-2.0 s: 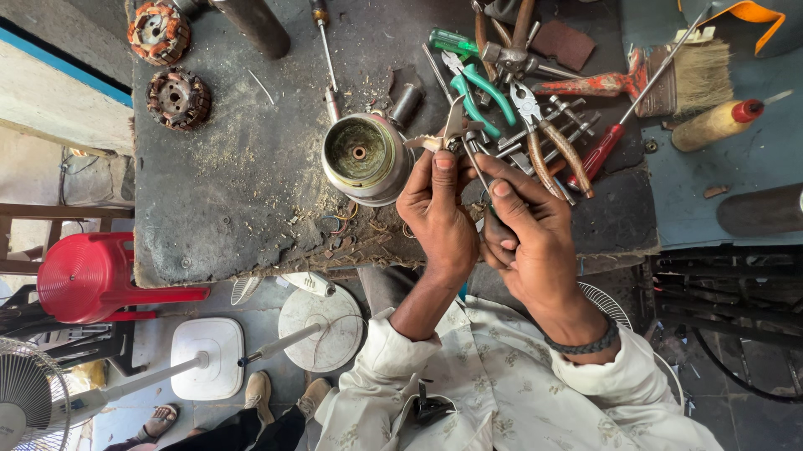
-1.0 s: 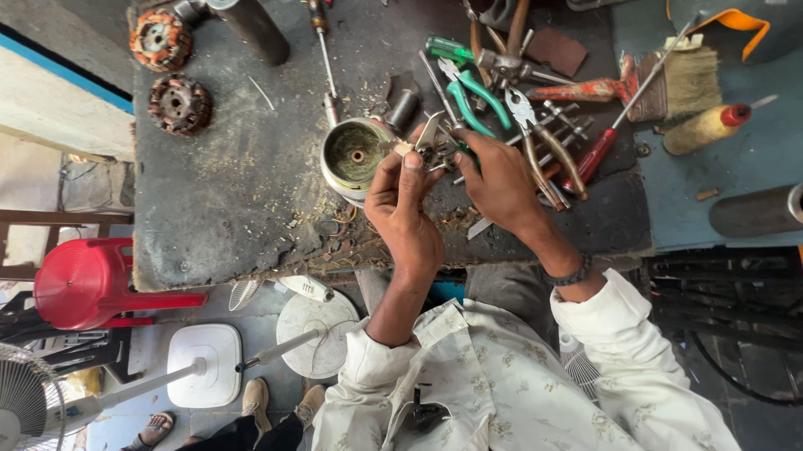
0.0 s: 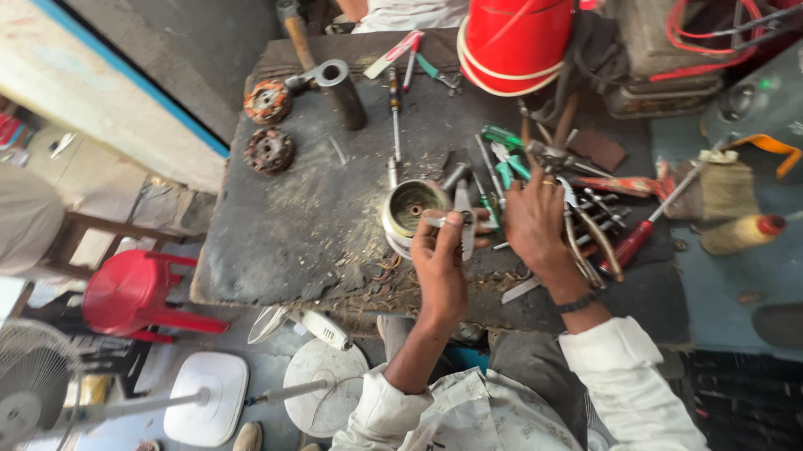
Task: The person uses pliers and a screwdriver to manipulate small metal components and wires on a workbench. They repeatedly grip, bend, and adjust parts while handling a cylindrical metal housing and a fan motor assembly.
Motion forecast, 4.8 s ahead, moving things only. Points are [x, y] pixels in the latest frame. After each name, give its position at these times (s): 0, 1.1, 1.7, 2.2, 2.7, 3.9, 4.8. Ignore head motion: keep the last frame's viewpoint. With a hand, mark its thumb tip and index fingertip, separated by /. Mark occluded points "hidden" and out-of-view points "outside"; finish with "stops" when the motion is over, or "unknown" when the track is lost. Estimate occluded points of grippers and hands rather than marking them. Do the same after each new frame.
metal mixer blade assembly: [464, 218] [467, 165] [457, 154] [454, 166] [453, 162] [453, 162] [459, 154]
teal-handled cutting pliers: [508, 163] [503, 182] [511, 208] [499, 198] [486, 195] [478, 199] [544, 196]
left hand: [457, 217]/[465, 216] [446, 159]/[444, 178] [447, 138]/[445, 152] [454, 153]/[440, 157] [456, 153]/[444, 155] [454, 154]/[447, 155] [442, 147]/[450, 145]
right hand: [520, 210]/[525, 189] [498, 193]/[516, 192] [498, 217]/[499, 179] [512, 226]/[510, 164] [519, 223]/[503, 164] [504, 223]/[503, 164] [564, 192]/[555, 179]

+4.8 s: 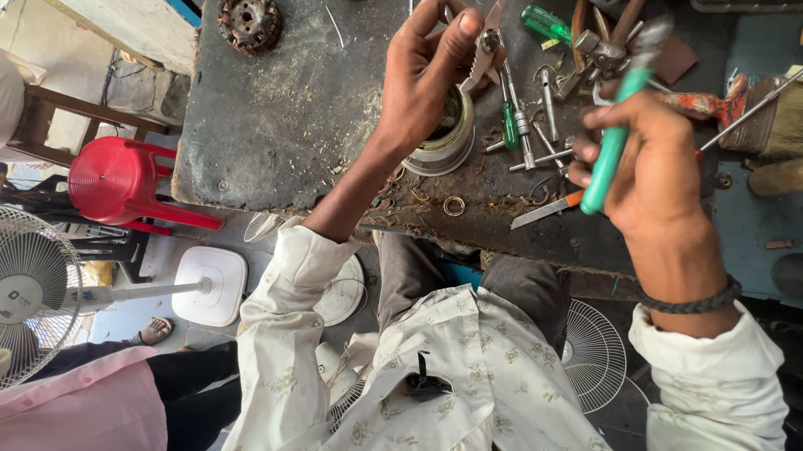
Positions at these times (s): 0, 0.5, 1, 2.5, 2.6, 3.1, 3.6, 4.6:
metal mixer blade assembly: [488, 41] [482, 39] [482, 48] [482, 47] [485, 49] [487, 53] [474, 50] [478, 50]
teal-handled cutting pliers: [624, 106] [527, 97] [521, 96] [529, 88] [529, 87] [527, 88] [526, 83] [576, 115]
left hand: [466, 27]/[476, 27] [462, 26]/[468, 26] [475, 30]/[469, 30] [470, 30]/[476, 18] [480, 36]/[476, 29] [477, 35]/[477, 30] [470, 30]/[480, 15] [451, 63]/[451, 64]
right hand: [626, 103]/[614, 84] [516, 124]/[529, 54] [518, 120]/[530, 44] [532, 120]/[541, 52] [538, 122]/[546, 50] [536, 122]/[539, 48] [543, 104]/[537, 35] [559, 150]/[592, 85]

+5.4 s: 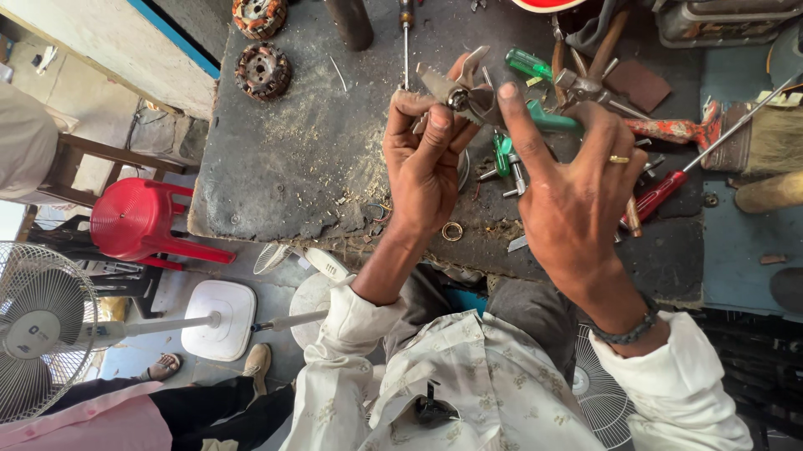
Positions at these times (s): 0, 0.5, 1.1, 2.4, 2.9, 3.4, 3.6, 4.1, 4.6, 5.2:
metal mixer blade assembly: [457, 96] [463, 99] [460, 104] [440, 79] [483, 114] [479, 114] [481, 114] [483, 120] [480, 114] [480, 126]
teal-handled cutting pliers: [522, 121] [515, 136] [508, 141] [637, 143] [579, 120] [560, 123] [562, 119] [567, 118] [564, 116] [559, 118]
left hand: [438, 113]/[435, 112] [445, 116]/[445, 117] [443, 118]/[440, 118] [425, 75]/[439, 66] [492, 138]/[494, 114] [491, 135]/[493, 101] [492, 137]/[495, 106] [492, 142]/[494, 129] [492, 135]/[486, 126] [490, 145]/[495, 131]
right hand: [547, 158]/[513, 111] [532, 166]/[513, 106] [509, 172]/[506, 100] [603, 181]/[635, 127] [595, 156]/[592, 95] [594, 141]/[557, 107] [604, 137]/[558, 103] [612, 129]/[575, 96] [634, 119]/[575, 92] [624, 110]/[555, 94]

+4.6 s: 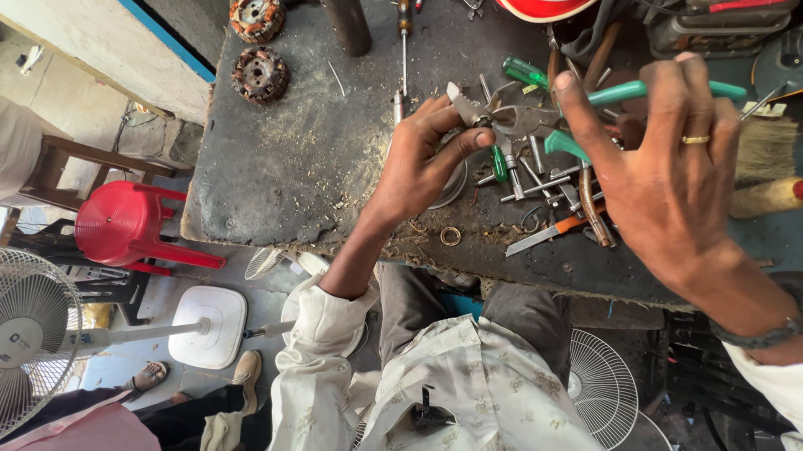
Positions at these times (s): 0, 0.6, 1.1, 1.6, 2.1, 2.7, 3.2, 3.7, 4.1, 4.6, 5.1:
metal mixer blade assembly: [479, 119] [480, 131] [488, 133] [493, 137] [490, 136] [483, 133] [484, 133] [482, 103] [498, 91] [479, 159] [554, 217]
teal-handled cutting pliers: [562, 123] [555, 125] [563, 141] [555, 161] [548, 165] [546, 150] [539, 156] [581, 136] [587, 126] [562, 139] [562, 139]
left hand: [491, 141]/[484, 132] [489, 151]/[494, 137] [498, 152]/[497, 141] [500, 155]/[501, 141] [500, 155]/[498, 141] [492, 150]/[481, 149] [489, 150]/[487, 145] [478, 122]/[479, 130] [499, 110]/[498, 112] [485, 187]/[492, 175] [528, 236]/[543, 215]
right hand: [630, 127]/[573, 99] [621, 118]/[554, 101] [603, 146]/[566, 118] [592, 168]/[556, 122] [588, 175]/[550, 125] [593, 161]/[550, 114] [565, 171]/[539, 113] [569, 163]/[600, 95] [538, 149]/[546, 112] [581, 197]/[600, 162] [553, 223]/[567, 193]

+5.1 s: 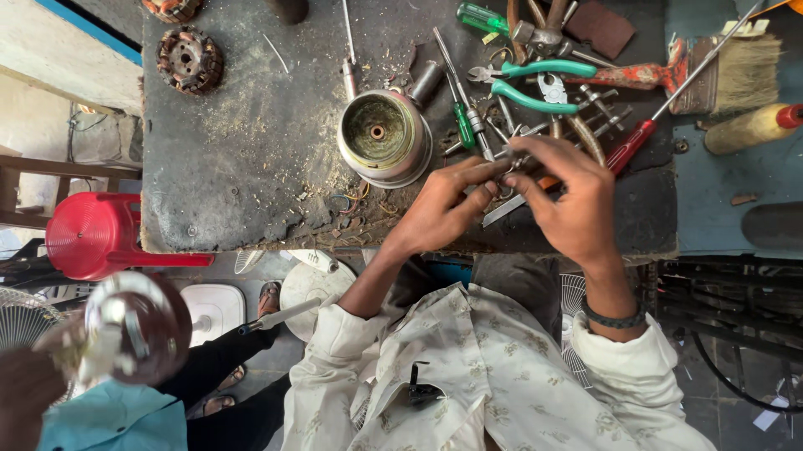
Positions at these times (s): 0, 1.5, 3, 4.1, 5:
metal mixer blade assembly: [512, 165] [478, 122] [487, 137] [492, 165] [517, 178]
left hand: [488, 190]/[501, 165] [463, 146]/[469, 134] [473, 150]/[484, 151] [483, 160]/[498, 160] [491, 199]/[498, 172]
right hand: [511, 173]/[520, 138] [500, 132]/[499, 122] [503, 149]/[507, 142] [494, 177]/[490, 149] [530, 192]/[536, 164]

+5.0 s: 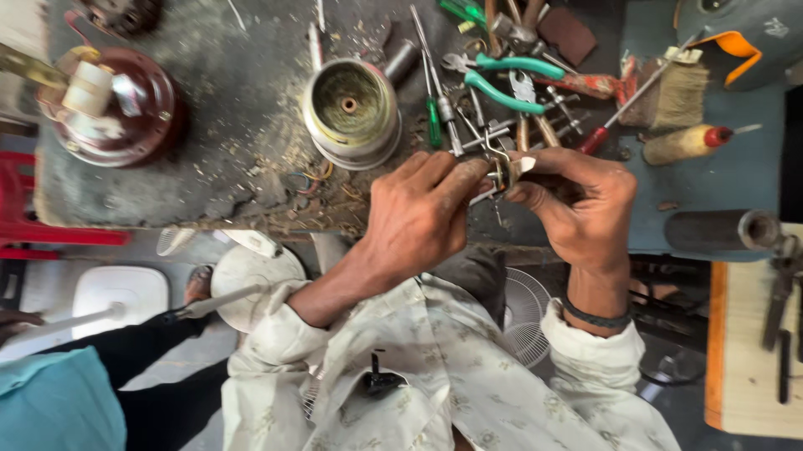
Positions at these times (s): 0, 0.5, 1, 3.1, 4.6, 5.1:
metal mixer blade assembly: [504, 172] [507, 185] [507, 189] [462, 172] stops
left hand: [476, 191]/[488, 163] [467, 207]/[493, 177] [468, 211]/[494, 183] [452, 179]/[457, 177] stops
right hand: [514, 187]/[522, 160] [513, 198]/[523, 181] [502, 205]/[517, 176] outside [421, 39]/[439, 10] outside

